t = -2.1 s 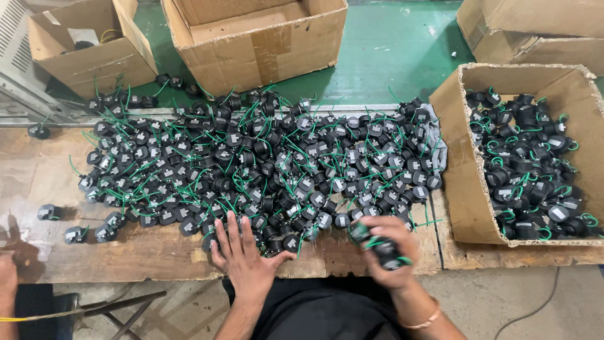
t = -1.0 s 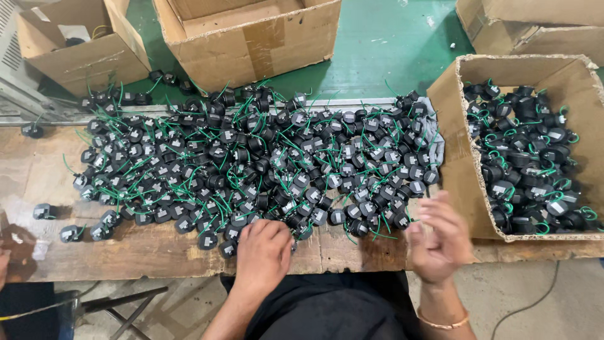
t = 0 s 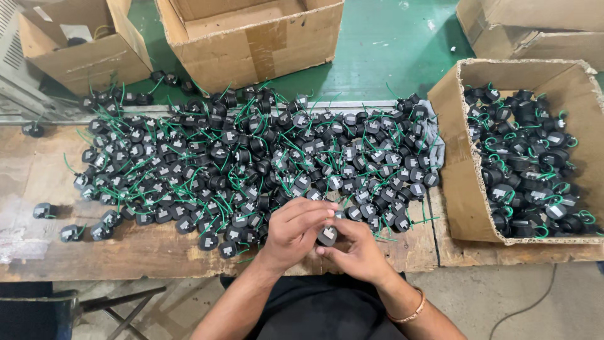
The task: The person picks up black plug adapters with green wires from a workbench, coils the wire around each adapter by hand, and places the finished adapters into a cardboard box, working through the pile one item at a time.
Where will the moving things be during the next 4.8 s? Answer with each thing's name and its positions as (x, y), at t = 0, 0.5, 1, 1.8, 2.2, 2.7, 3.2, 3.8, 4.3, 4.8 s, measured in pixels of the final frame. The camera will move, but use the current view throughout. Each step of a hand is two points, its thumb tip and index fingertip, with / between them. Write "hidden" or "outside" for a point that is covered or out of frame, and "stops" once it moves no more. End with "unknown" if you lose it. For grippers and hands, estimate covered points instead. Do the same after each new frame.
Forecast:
black adapter with green wire: (327, 235) (334, 246) (353, 234) hidden hidden hidden hidden hidden hidden hidden
black adapter with green wire: (306, 230) (307, 230) (307, 230) (324, 246) (345, 231) (355, 233) hidden hidden hidden hidden
black adapter with green wire: hidden hidden hidden hidden hidden (273, 190) (325, 249) (374, 246) (364, 241) (355, 248)
black adapter with green wire: (318, 218) (318, 218) (318, 218) (318, 218) (318, 218) (318, 218) (319, 221) (319, 224) (334, 218) (337, 237)
left hand: (326, 221)/(328, 214) (312, 241)/(297, 231) (302, 224)/(306, 219) (326, 237)/(311, 231) (299, 212)/(296, 204) (287, 202)/(286, 198) (329, 240)/(331, 229) (311, 237)/(318, 226) (326, 230)/(328, 223) (326, 239)/(326, 231)
right hand: (318, 249)/(319, 224) (323, 249)/(331, 233) (340, 236)/(340, 219) (323, 251)/(320, 233) (333, 235)/(338, 212) (340, 232)/(338, 225) (314, 265)/(316, 239) (341, 251)/(358, 240) (338, 248)/(340, 219) (328, 252)/(335, 224)

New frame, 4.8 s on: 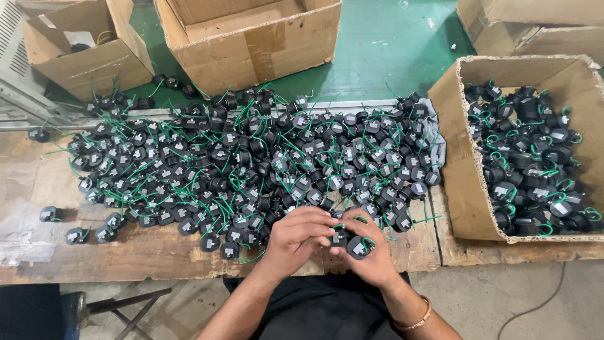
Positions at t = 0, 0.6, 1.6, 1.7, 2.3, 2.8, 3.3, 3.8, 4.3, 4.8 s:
black adapter with green wire: (358, 247) (379, 230) (364, 245) (370, 242) hidden hidden hidden hidden hidden hidden
black adapter with green wire: (339, 237) (364, 220) (347, 236) (355, 232) hidden hidden hidden hidden hidden hidden
black adapter with green wire: hidden hidden (325, 247) (333, 243) (344, 211) (345, 223) (351, 213) (360, 210) (355, 214) hidden
black adapter with green wire: hidden hidden (299, 224) (296, 225) (310, 233) (322, 239) (340, 231) (354, 228) (350, 234) (353, 245)
black adapter with green wire: hidden hidden hidden hidden hidden hidden hidden (290, 228) (305, 226) (332, 245)
left hand: (328, 239)/(327, 231) (307, 200)/(307, 193) (332, 235)/(317, 228) (321, 230)/(311, 221) (312, 210)/(318, 203) (316, 217)/(319, 212) (331, 239)/(322, 229) (314, 224)/(292, 223) (300, 225)/(301, 216) (327, 233)/(336, 223)
right hand: (330, 252)/(337, 224) (368, 231)/(359, 209) (336, 250)/(337, 229) (346, 248)/(346, 225) (361, 228)/(359, 203) (338, 244)/(340, 214) (342, 238)/(363, 215) (370, 233)/(376, 206) (374, 235)/(371, 195) (337, 256)/(334, 205)

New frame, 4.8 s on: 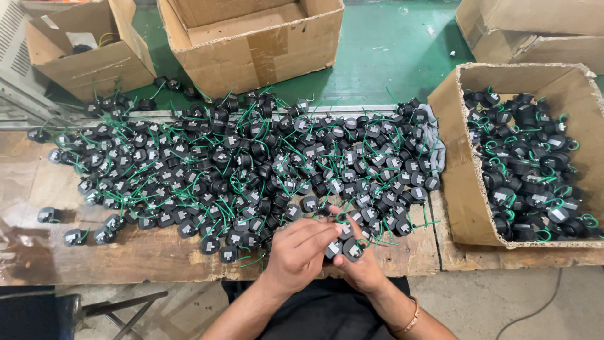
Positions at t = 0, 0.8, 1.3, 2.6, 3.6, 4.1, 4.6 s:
black adapter with green wire: (353, 249) (385, 246) hidden hidden hidden hidden hidden
black adapter with green wire: (332, 248) (358, 233) hidden hidden hidden hidden hidden
black adapter with green wire: (293, 212) (293, 212) (293, 213) (334, 247) hidden hidden hidden
black adapter with green wire: (310, 204) (310, 204) (310, 204) (310, 204) (343, 240) (342, 239) (371, 231)
left hand: (327, 237)/(336, 227) (331, 243)/(327, 231) (282, 229)/(287, 216) (334, 236)/(323, 230) (332, 232)/(338, 227) (336, 229)/(328, 217) (329, 210)/(325, 199)
right hand: (337, 260)/(333, 209) (354, 246)/(374, 204) (529, 188)/outside (327, 254)/(325, 235) (328, 252)/(328, 225) (336, 245)/(344, 226) (356, 236)/(353, 218)

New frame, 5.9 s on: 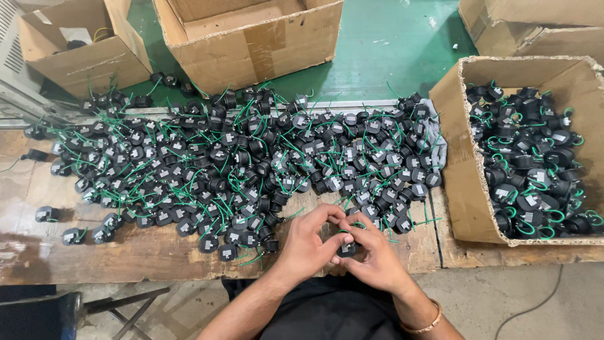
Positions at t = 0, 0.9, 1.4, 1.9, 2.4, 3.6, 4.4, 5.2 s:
black adapter with green wire: (346, 247) (374, 241) (363, 243) (460, 243) hidden hidden hidden hidden
black adapter with green wire: hidden (342, 220) (347, 228) (447, 222) hidden hidden hidden hidden
black adapter with green wire: hidden hidden hidden hidden hidden (296, 197) (344, 243) (359, 229)
left hand: (348, 236)/(343, 221) (330, 209)/(334, 200) (342, 235)/(336, 226) (313, 191)/(301, 181) (304, 173)/(301, 167) (311, 182)/(320, 174) (349, 237)/(332, 232) (315, 198)/(315, 192)
right hand: (336, 259)/(338, 232) (354, 248)/(349, 210) (338, 248)/(345, 223) (429, 222)/(444, 209) (543, 198)/(591, 185) (371, 230)/(388, 192) (340, 249)/(337, 227) (341, 241)/(352, 201)

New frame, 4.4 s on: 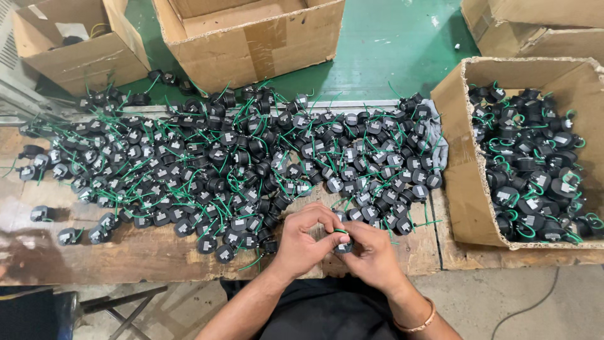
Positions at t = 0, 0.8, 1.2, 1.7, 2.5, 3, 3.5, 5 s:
black adapter with green wire: (343, 244) (359, 230) (353, 247) hidden hidden hidden hidden hidden
black adapter with green wire: hidden (295, 203) (342, 237) (350, 241) hidden hidden hidden hidden
black adapter with green wire: hidden hidden hidden hidden (336, 244) (333, 246) (353, 253) (362, 255)
left hand: (349, 238)/(332, 233) (315, 199)/(315, 193) (328, 231)/(334, 225) (323, 218)/(309, 205) (338, 226)/(342, 218) (340, 241)/(328, 234) (271, 173)/(279, 166) (290, 184)/(283, 158)
right hand: (339, 250)/(337, 228) (340, 242)/(352, 202) (337, 249)/(336, 223) (334, 247)/(342, 230) (324, 258)/(324, 232) (322, 254)/(328, 238) (326, 257)/(346, 247) (331, 262)/(334, 235)

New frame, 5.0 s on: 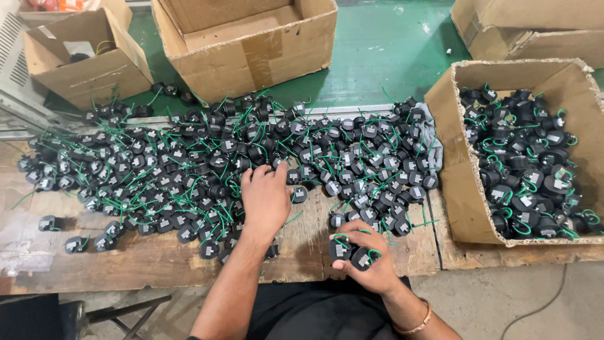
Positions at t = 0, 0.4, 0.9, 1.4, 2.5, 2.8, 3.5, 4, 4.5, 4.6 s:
black adapter with green wire: (362, 258) (376, 247) (389, 233) (366, 244) hidden hidden hidden hidden hidden hidden
black adapter with green wire: (340, 247) (356, 236) (371, 221) (352, 229) (525, 182) hidden hidden hidden hidden hidden
black adapter with green wire: hidden hidden (267, 186) (334, 248) (514, 204) hidden hidden hidden hidden hidden
black adapter with green wire: hidden hidden hidden hidden hidden (282, 193) (326, 230) (339, 232) (354, 233) (355, 230)
left hand: (290, 189)/(283, 164) (289, 185)/(290, 177) (273, 181)/(272, 164) (334, 224)/(336, 217) (270, 204)/(282, 189) (281, 205)/(285, 200) (312, 211)/(319, 205) (330, 240)/(328, 229) (287, 201)/(273, 192) (284, 205)/(271, 199)
right hand: (333, 265)/(335, 239) (357, 252)/(353, 226) (381, 231)/(366, 212) (350, 250)/(350, 214) (490, 185)/(530, 178) (505, 183)/(556, 165) (341, 255)/(350, 206) (332, 245)/(335, 218) (342, 234)/(342, 221) (344, 232)/(344, 214)

